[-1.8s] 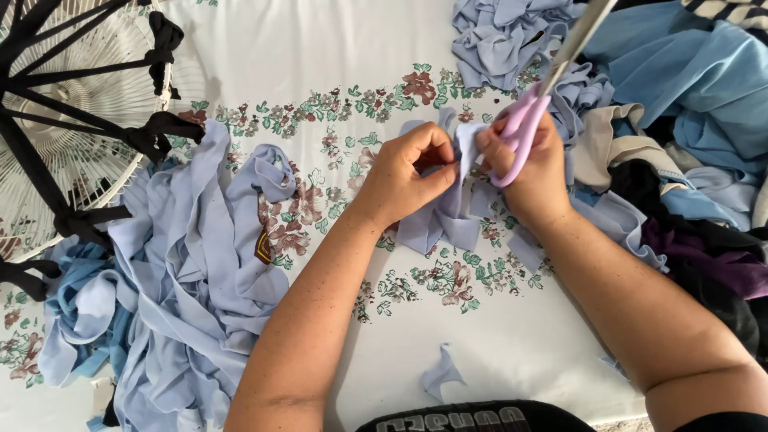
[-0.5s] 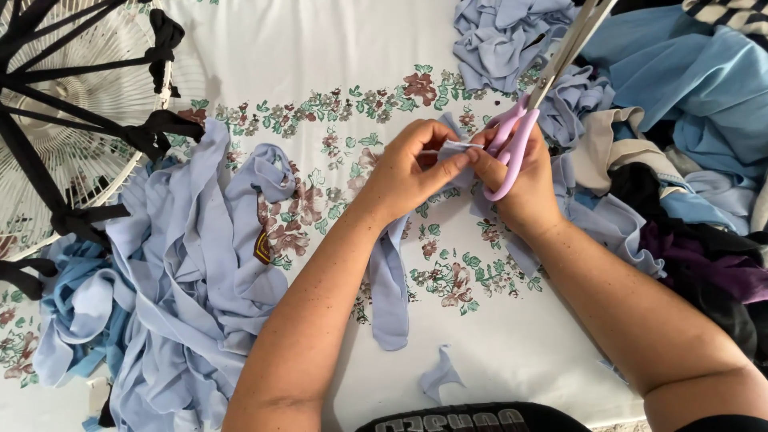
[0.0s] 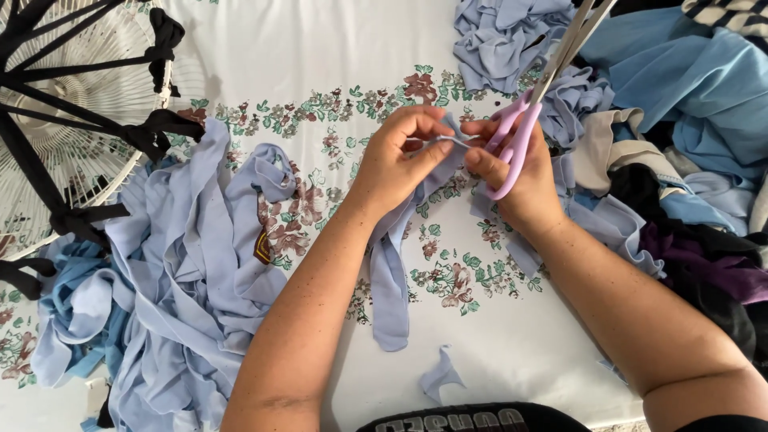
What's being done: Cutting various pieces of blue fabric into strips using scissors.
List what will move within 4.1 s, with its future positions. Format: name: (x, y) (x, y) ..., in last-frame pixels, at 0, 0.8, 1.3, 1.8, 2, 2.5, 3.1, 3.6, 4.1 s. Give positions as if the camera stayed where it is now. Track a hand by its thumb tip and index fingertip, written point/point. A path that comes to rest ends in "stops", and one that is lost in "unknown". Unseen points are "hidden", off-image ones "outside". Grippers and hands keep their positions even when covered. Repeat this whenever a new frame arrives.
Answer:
purple-handled scissors: (535, 98) (429, 159) (432, 156) (432, 158) (431, 158) (431, 158) (431, 159) (439, 161) (441, 155)
light blue fabric strip: (391, 234) (382, 210) (385, 216) stops
left hand: (448, 143)/(443, 136) (337, 82)/(320, 70) (377, 90)/(353, 69) (377, 92)/(346, 68) (377, 92)/(349, 75) (383, 94)/(353, 76) (377, 95)/(351, 76) (383, 96)/(353, 79) (377, 99)/(344, 73)
right hand: (473, 153)/(493, 122) (443, 199)/(434, 196) (437, 202)/(436, 196) (437, 202)/(441, 200) (435, 202)/(437, 198) (444, 199)/(435, 200) (438, 203)/(444, 216) (443, 203)/(447, 213) (450, 199)/(457, 210)

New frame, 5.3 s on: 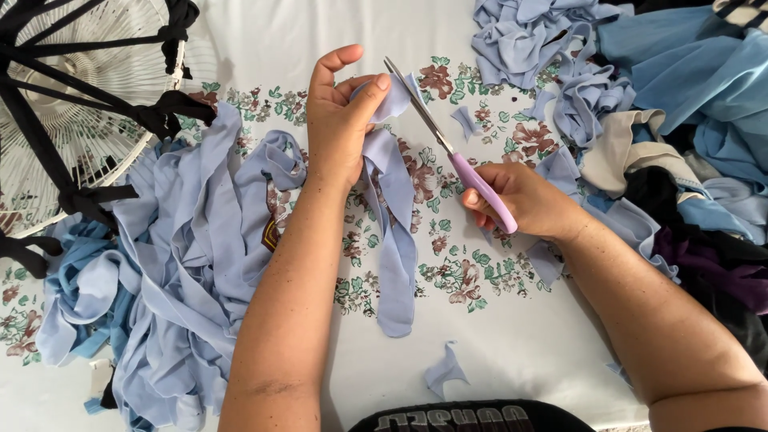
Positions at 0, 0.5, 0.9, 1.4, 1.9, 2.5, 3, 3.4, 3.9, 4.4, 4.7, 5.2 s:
purple-handled scissors: (454, 155) (456, 156) (454, 161) (456, 165) (457, 173) (457, 176) (470, 137) (541, 97) (536, 95) (541, 92) (552, 93) (553, 109)
light blue fabric strip: (395, 206) (395, 209) (394, 210) (395, 212) (395, 218) (396, 220) (393, 217) (407, 231) stops
left hand: (383, 82)/(360, 53) (387, 99)/(360, 64) (382, 105)/(353, 74) (392, 120)/(361, 79) (391, 141)/(371, 91) (396, 154)/(380, 94) (398, 130)/(380, 75) (469, 152)/(456, 113) (473, 153)/(461, 132) (483, 165)/(461, 129) (474, 155)/(453, 121) (465, 147)/(446, 115)
right hand: (462, 198)/(470, 211) (467, 200)/(478, 209) (468, 203)/(474, 211) (469, 206)/(483, 213) (475, 212)/(493, 220) (476, 215)/(489, 221) (478, 184)/(480, 191) (483, 161)/(490, 141) (482, 153)/(488, 141) (492, 153)/(493, 138) (486, 160)/(497, 131) (484, 157)/(506, 138)

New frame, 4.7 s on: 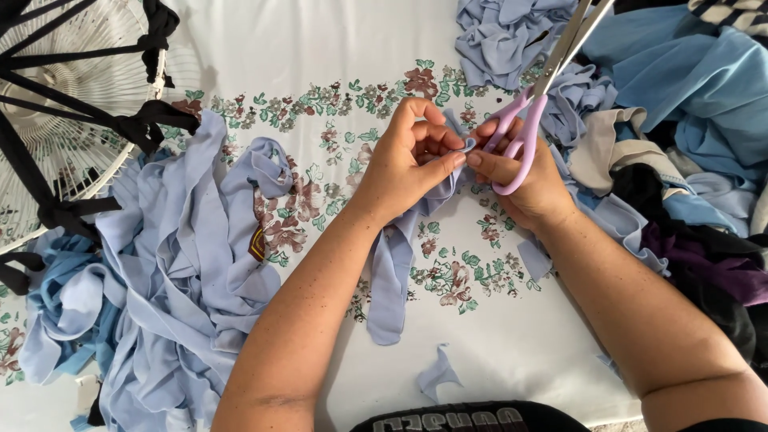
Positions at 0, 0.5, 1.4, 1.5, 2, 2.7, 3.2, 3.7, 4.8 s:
purple-handled scissors: (536, 94) (537, 109) (450, 130) (450, 131) (448, 134) (448, 136) (457, 121) (473, 110) (477, 108)
light blue fabric strip: (398, 234) (400, 233) (399, 222) (399, 222) (398, 223) (399, 225) (397, 221) (401, 216) (406, 220)
left hand: (461, 157)/(439, 124) (453, 149)/(433, 118) (406, 107)/(385, 94) (408, 109)/(385, 93) (410, 116)/(381, 98) (411, 120)/(378, 102) (419, 121)/(393, 99) (413, 122)/(395, 95) (451, 141)/(450, 115)
right hand: (474, 161)/(484, 133) (472, 159)/(493, 139) (443, 191)/(471, 139) (442, 194)/(472, 142) (445, 188)/(473, 156) (443, 193)/(478, 164) (452, 169)/(485, 133) (508, 119)/(523, 113) (474, 138)/(474, 133)

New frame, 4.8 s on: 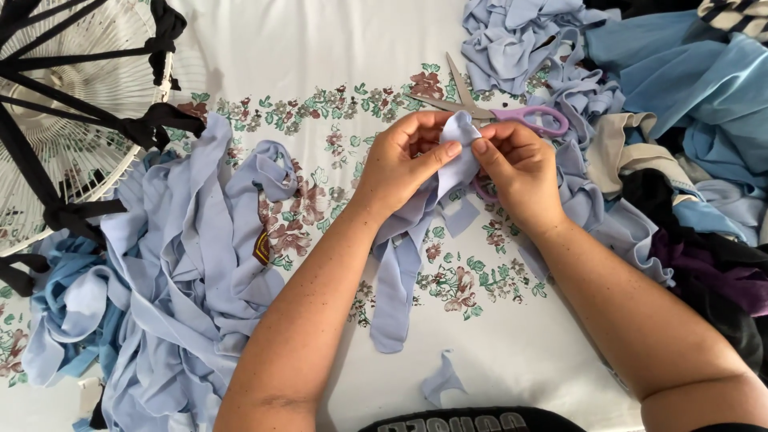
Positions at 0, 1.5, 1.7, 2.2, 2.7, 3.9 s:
left hand: (456, 147)/(455, 121) (467, 154)/(467, 133) (454, 145)/(458, 139) (441, 133)/(446, 125) (447, 146)/(449, 135) (454, 154)/(456, 146)
right hand: (479, 144)/(479, 139) (477, 148)/(475, 145) (480, 154)/(486, 148) (475, 159)/(484, 137) (451, 196)/(455, 192) (465, 162)/(468, 156)

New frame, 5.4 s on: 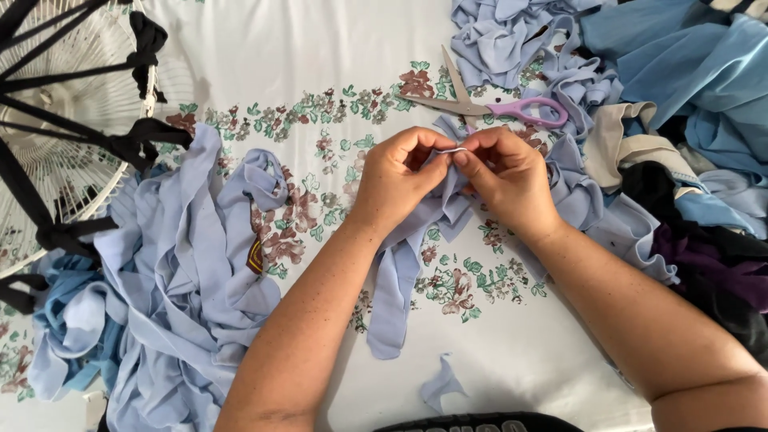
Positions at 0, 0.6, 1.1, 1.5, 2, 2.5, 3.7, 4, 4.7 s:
light blue fabric strip: (408, 236) (409, 235) (414, 232) (419, 230) (439, 218) (450, 133) (431, 131) (359, 164) (355, 151)
left hand: (449, 157)/(450, 151) (445, 159)/(442, 156) (435, 144)/(429, 139) (447, 171)/(438, 138) (280, 96)/(276, 63) (329, 81)/(292, 63) (314, 85)/(303, 58) (456, 142)/(463, 130) (449, 140)/(447, 128)
right hand: (460, 158)/(466, 154) (465, 157)/(463, 155) (488, 137)/(503, 128) (457, 166)/(469, 169) (555, 102)/(535, 116) (565, 104)/(541, 107) (564, 109)/(572, 67) (480, 164)/(484, 113) (473, 151)/(481, 149)

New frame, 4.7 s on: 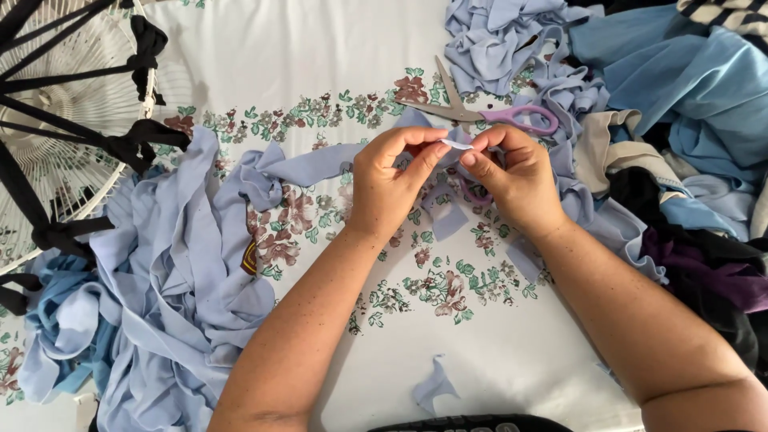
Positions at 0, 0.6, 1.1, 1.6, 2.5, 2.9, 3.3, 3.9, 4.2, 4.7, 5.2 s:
left hand: (442, 145)/(441, 134) (459, 161)/(452, 140) (442, 146)/(436, 142) (469, 186)/(462, 174) (455, 161)/(449, 155) (458, 161)/(456, 155) (461, 163)/(456, 160) (450, 161)/(445, 156) (457, 163)/(450, 163) (448, 154)/(450, 140) (442, 155)/(444, 143)
right hand: (466, 157)/(475, 155) (485, 147)/(468, 146) (489, 136)/(490, 107) (486, 139)/(477, 119) (481, 140)/(474, 146) (478, 147)/(470, 149) (478, 148)/(473, 151) (476, 149)/(469, 154) (476, 145)/(469, 150) (462, 160)/(461, 152) (463, 163)/(471, 148)

